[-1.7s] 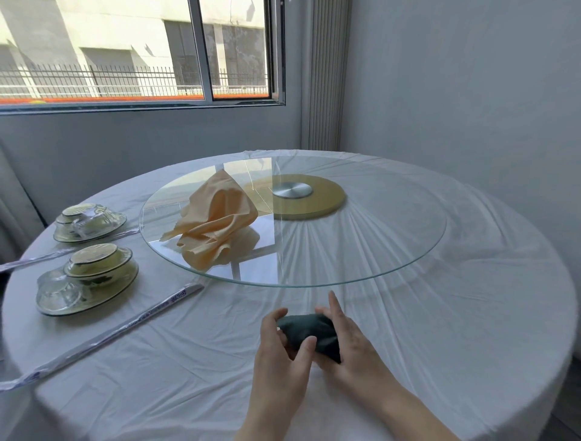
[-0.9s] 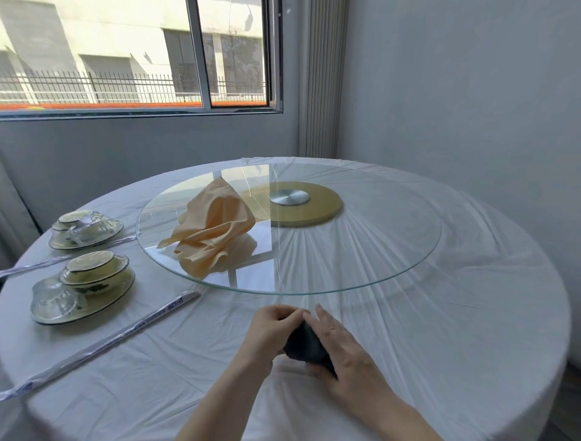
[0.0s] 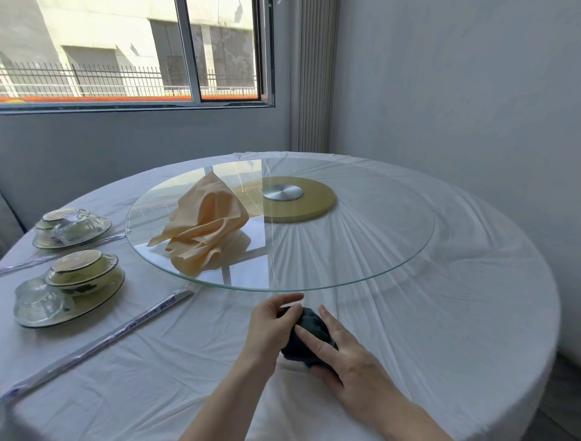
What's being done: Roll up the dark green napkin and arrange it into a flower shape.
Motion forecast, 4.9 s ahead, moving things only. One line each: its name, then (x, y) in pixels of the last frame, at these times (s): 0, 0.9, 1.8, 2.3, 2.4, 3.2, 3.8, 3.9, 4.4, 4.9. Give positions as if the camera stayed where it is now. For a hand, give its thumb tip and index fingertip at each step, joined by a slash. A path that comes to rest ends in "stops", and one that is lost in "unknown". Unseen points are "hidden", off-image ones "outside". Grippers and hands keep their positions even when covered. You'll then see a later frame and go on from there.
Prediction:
dark green napkin: (307, 338) (332, 345) (311, 339) (325, 335) (329, 333) (334, 336) (308, 339) (308, 339) (281, 346) (325, 342)
left hand: (300, 304)/(305, 295) (339, 352)/(332, 300) (306, 314)/(284, 336) (334, 332)/(320, 316) (334, 335)/(318, 331) (330, 372)/(316, 347) (278, 300)/(263, 284) (272, 314)/(257, 304) (268, 334)/(259, 335) (321, 314)/(310, 289)
right hand: (310, 363)/(295, 328) (314, 362)/(316, 303) (331, 317)/(333, 327) (323, 308)/(332, 326) (329, 312)/(336, 325) (335, 313)/(350, 321) (345, 303)/(348, 291) (317, 317)/(321, 293) (288, 349)/(283, 330) (352, 297)/(352, 285)

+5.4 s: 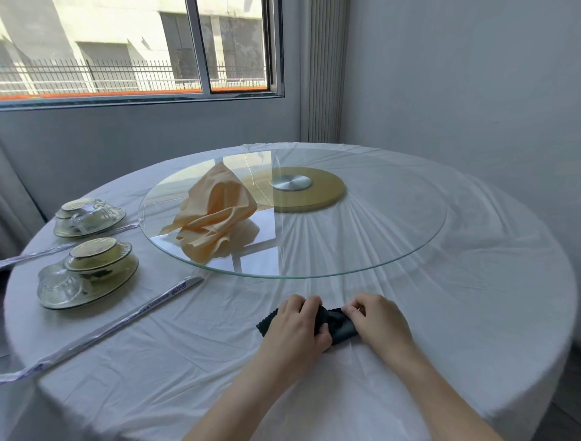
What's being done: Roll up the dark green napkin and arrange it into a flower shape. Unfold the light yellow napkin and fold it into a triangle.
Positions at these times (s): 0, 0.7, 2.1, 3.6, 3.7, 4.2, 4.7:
dark green napkin: (327, 323) (328, 321) (290, 320) (78, 244) (79, 244) (76, 243) (71, 242)
left hand: (331, 323)/(321, 308) (335, 318)/(324, 295) (284, 302)/(282, 314) (69, 238)/(71, 246) (76, 235)/(70, 239) (81, 244)/(78, 239) (66, 250)/(48, 241)
right hand: (345, 303)/(351, 315) (347, 300)/(353, 310) (295, 293)/(293, 304) (83, 235)/(94, 239) (85, 231)/(93, 236) (112, 239)/(118, 237) (121, 220)/(130, 219)

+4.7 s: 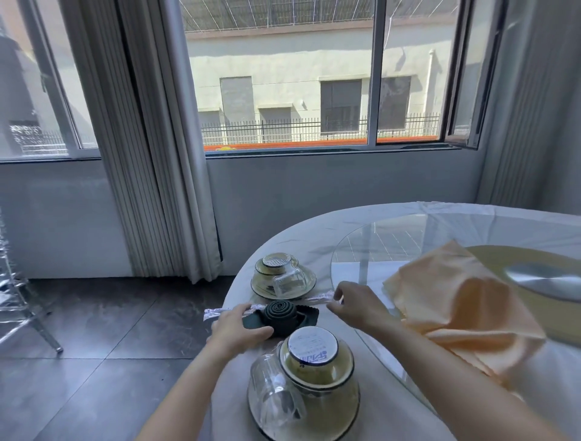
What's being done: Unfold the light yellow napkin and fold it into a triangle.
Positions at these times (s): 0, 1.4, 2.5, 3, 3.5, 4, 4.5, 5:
dark green napkin: (281, 317) (267, 307) stops
light yellow napkin: (463, 309) (531, 365) (572, 413) outside outside outside outside outside
left hand: (278, 331)/(254, 304) outside/(570, 404) outside/(556, 402) outside outside outside outside outside
right hand: (330, 299)/(337, 297) outside outside outside outside outside outside outside

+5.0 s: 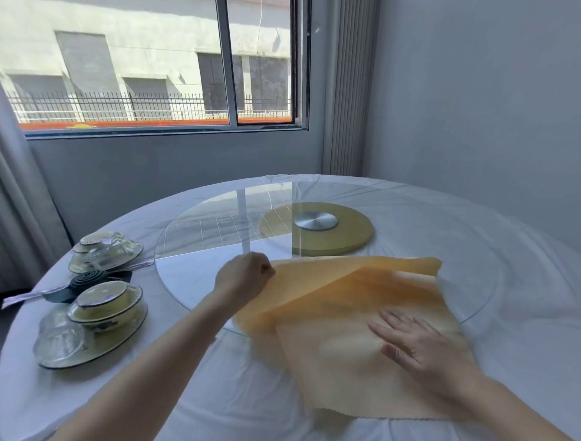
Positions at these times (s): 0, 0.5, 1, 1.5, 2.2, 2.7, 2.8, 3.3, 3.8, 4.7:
light yellow napkin: (354, 327) (358, 325) (347, 319) (342, 299) (340, 290) (344, 295) (344, 292) (344, 286) (342, 291) (360, 305)
left hand: (269, 265)/(267, 271) (279, 257)/(267, 259) (262, 290)/(247, 263) (273, 251)/(259, 235) (258, 250)/(238, 230) (271, 285)/(255, 263) (267, 284)/(254, 257) (285, 295)/(282, 272) (291, 361)/(294, 306) (356, 351)/(352, 353)
right hand: (392, 345)/(365, 315) (314, 303)/(311, 292) (300, 295)/(305, 274) (336, 324)/(328, 294) (366, 316)/(353, 294) (362, 301)/(373, 282) (368, 299)/(375, 278) (327, 302)/(328, 275) (345, 344)/(337, 312) outside/(413, 343)

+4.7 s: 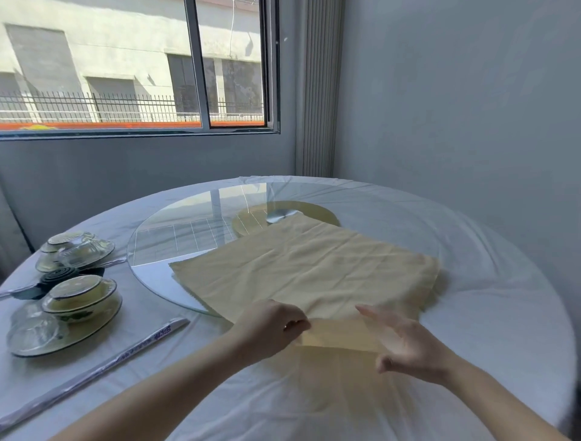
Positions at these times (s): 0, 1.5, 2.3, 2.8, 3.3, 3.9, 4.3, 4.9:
light yellow napkin: (313, 277) (334, 320) (320, 302) (329, 299) (326, 299) (316, 291) (321, 290) (321, 342)
left hand: (311, 317)/(309, 320) (295, 292)/(304, 292) (278, 275)/(273, 274) (282, 277)/(274, 271) (281, 275)/(272, 270) (307, 329)/(299, 321) (276, 354)/(288, 334) (268, 410)/(268, 408)
right hand: (368, 374)/(354, 303) (362, 249)/(365, 249) (302, 266)/(311, 255) (301, 261)/(309, 247) (303, 253)/(312, 240) (382, 312)/(381, 293) (402, 318)/(387, 302) (432, 381)/(411, 370)

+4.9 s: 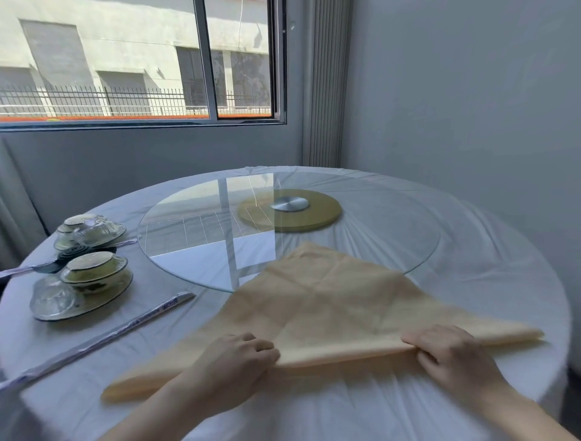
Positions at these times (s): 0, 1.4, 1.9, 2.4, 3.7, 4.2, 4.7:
light yellow napkin: (318, 314) (309, 323) (306, 323) (306, 322) (314, 320) stops
left hand: (267, 372)/(266, 370) (387, 357)/(371, 325) (389, 361)/(372, 328) (385, 332)/(363, 294) (416, 350)/(394, 312) (416, 350)/(394, 310) (419, 357)/(396, 312)
right hand: (424, 351)/(405, 342) (394, 358)/(388, 333) (396, 362)/(400, 350) (395, 360)/(398, 348) (439, 339)/(463, 317) (457, 331)/(489, 313) (451, 317)/(482, 299)

